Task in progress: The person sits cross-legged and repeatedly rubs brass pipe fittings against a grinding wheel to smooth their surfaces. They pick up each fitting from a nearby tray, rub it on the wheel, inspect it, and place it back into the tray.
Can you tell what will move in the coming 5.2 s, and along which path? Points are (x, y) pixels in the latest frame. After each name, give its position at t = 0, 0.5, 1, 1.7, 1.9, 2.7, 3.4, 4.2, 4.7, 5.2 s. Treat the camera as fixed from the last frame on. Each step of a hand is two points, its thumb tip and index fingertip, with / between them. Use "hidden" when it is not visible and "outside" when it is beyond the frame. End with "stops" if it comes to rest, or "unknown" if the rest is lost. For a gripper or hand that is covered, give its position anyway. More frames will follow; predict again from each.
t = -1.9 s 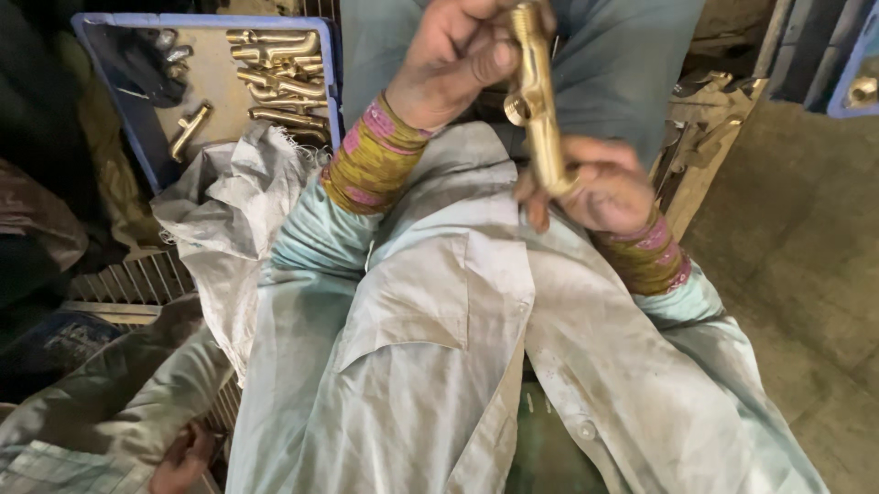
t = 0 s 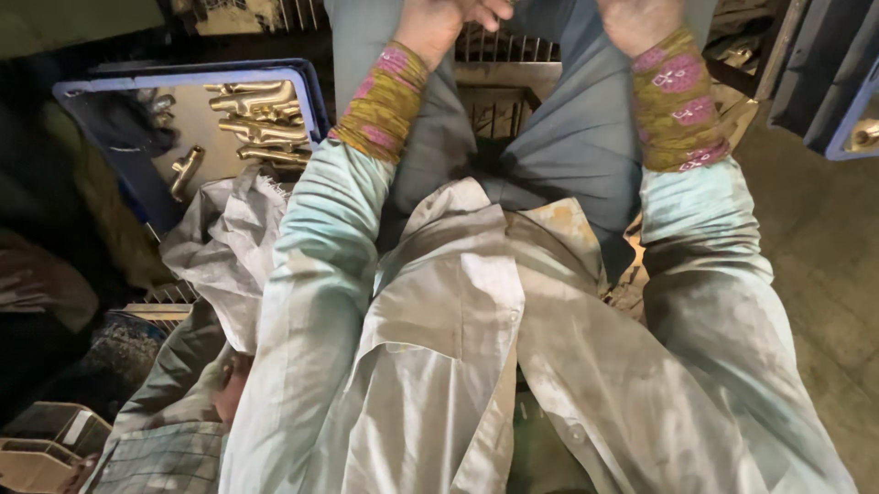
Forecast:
brass pipe fitting: hidden hidden hidden (533, 156) (556, 177) (512, 108) (493, 26) outside outside outside
left hand: outside outside outside (490, 163)/(519, 118) (502, 194)/(514, 136) (476, 74)/(541, 83) (455, 50)/(448, 0) outside outside outside

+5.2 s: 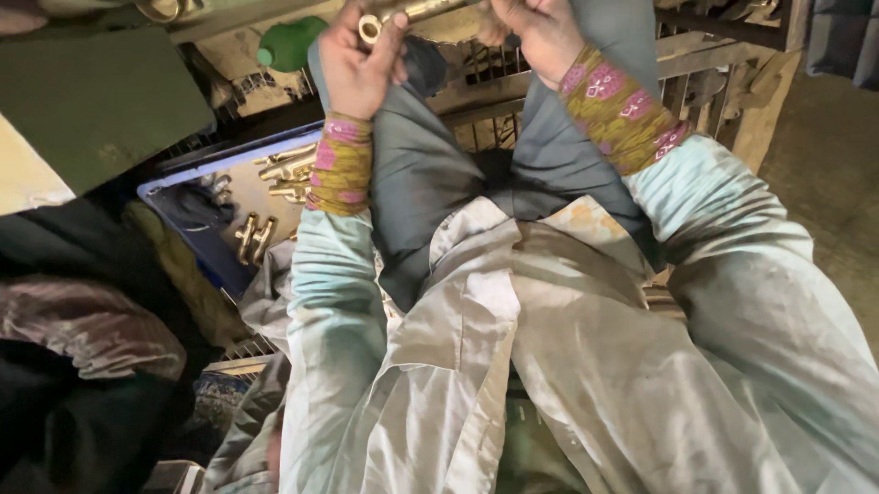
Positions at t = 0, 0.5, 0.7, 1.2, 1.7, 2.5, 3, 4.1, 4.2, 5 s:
brass pipe fitting: (426, 8) (463, 153) (454, 181) (317, 144) (283, 172) hidden hidden (256, 273) stops
brass pipe fitting: hidden hidden hidden hidden hidden hidden (357, 279) (439, 197) (437, 200) (444, 205)
white woven sack: (271, 295) (271, 295) (271, 295) (271, 295) (271, 295) (291, 323) (282, 301) stops
left hand: (402, 11)/(400, 13) (447, 188)/(412, 162) (459, 229)/(411, 195) (339, 180)/(344, 163) (301, 164)/(288, 162) (338, 269)/(329, 274) (364, 284)/(358, 274) (396, 206)/(440, 146) (395, 209)/(438, 143) (410, 204)/(439, 148)
right hand: outside/(488, 12) (540, 111)/(506, 78) (525, 132)/(488, 91) (459, 145)/(448, 120) (472, 139)/(467, 121) (459, 140)/(457, 123) (458, 145)/(454, 128) (453, 269)/(473, 238) (448, 270)/(470, 239) (451, 285)/(469, 244)

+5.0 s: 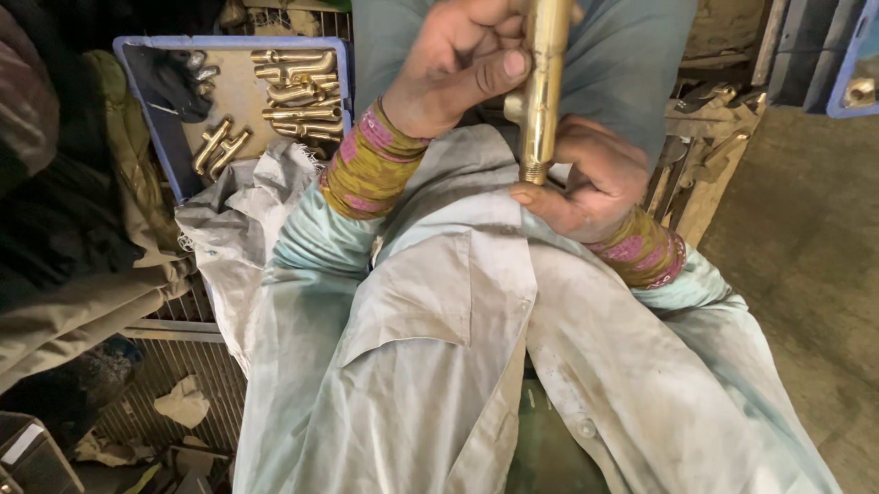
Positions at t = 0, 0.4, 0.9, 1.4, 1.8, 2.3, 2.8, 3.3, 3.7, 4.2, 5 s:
brass pipe fitting: (541, 91) (541, 93) (538, 89) (531, 84) (526, 79) (523, 81) (529, 77) (526, 75) (511, 77) (519, 69) (522, 75)
left hand: (523, 65)/(558, 24) (520, 66)/(561, 21) (514, 62)/(559, 16) (503, 50)/(559, 16) (497, 38)/(551, 16) (496, 37)/(548, 17) (498, 35)/(552, 20) (505, 86)/(548, 13) (508, 77)/(535, 16) (483, 23)/(530, 21) (497, 10)/(507, 29)
right hand: (510, 191)/(539, 153) (506, 191)/(543, 155) (498, 186)/(539, 152) (490, 169)/(541, 147) (493, 165)/(543, 148) (496, 157)/(545, 150) (494, 158)/(547, 146) (493, 153)/(542, 143) (491, 154)/(535, 145) (496, 154)/(543, 139) (513, 162)/(540, 138)

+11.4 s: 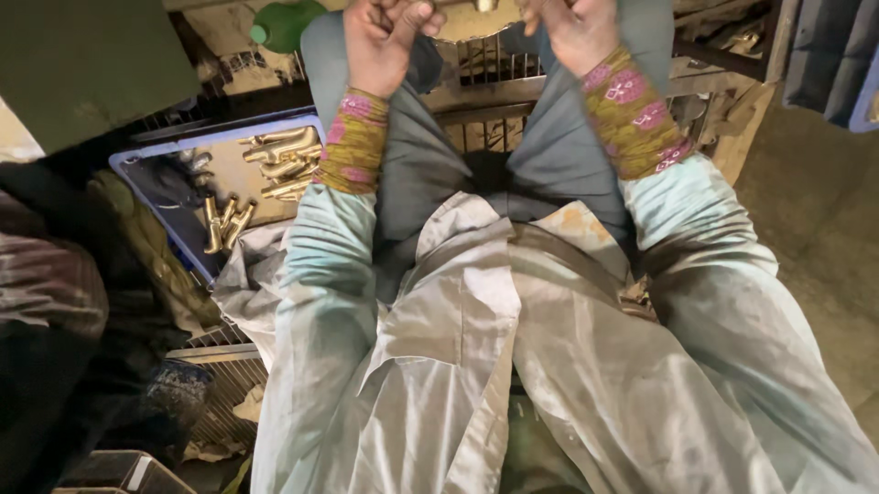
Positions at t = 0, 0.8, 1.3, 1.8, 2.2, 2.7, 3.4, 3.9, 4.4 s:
brass pipe fitting: (481, 3) outside (480, 98) (504, 348) outside outside outside outside outside
left hand: (423, 3)/(416, 14) (411, 5)/outside (428, 106)/(416, 77) (429, 238)/(399, 195) (417, 281)/(378, 233) (410, 294)/(367, 253) (405, 308)/(357, 238) (395, 253)/(328, 190) (425, 248)/(369, 149)
right hand: outside/(527, 3) outside/(516, 3) (554, 56)/(546, 38) (587, 171)/(574, 125) (578, 227)/(578, 189) (561, 259)/(573, 226) (572, 265)/(562, 219) (537, 270)/(548, 242) (494, 270)/(496, 280)

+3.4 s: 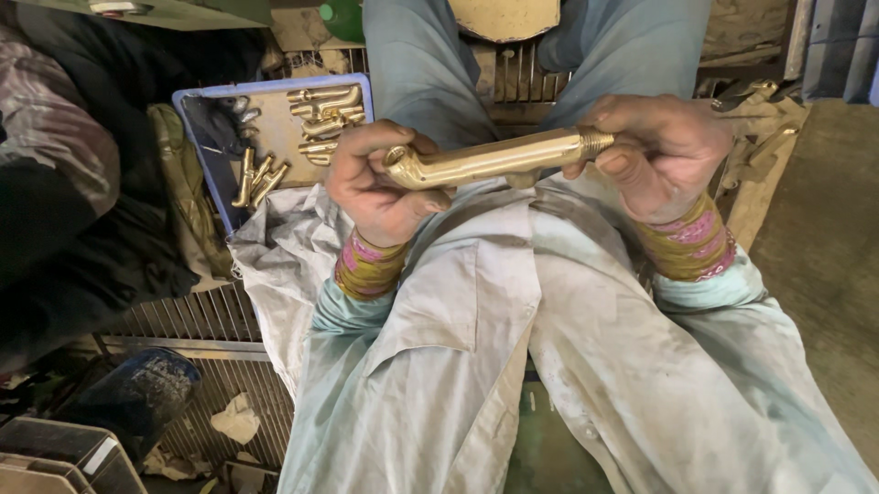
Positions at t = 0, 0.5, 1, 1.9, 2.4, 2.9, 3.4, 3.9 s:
brass pipe fitting: (497, 159) (453, 141) (408, 142) (295, 145) (294, 181) stops
white woven sack: (282, 261) (282, 261) (282, 261) (282, 261) (282, 261) (305, 291) (305, 268) (298, 264)
left hand: (438, 205)/(400, 134) (436, 150)/(384, 76) (464, 149)/(426, 47) (315, 110)/(293, 117) (391, 180)/(388, 180) (326, 244)/(309, 243) (297, 224)/(290, 221) (261, 275)/(260, 259)
right hand: (608, 162)/(601, 121) (570, 178)/(584, 148) (523, 192)/(527, 191) (490, 168)/(492, 152) (494, 157)/(499, 146) (485, 167)/(490, 156) (480, 163)/(484, 152) (475, 158)/(475, 144)

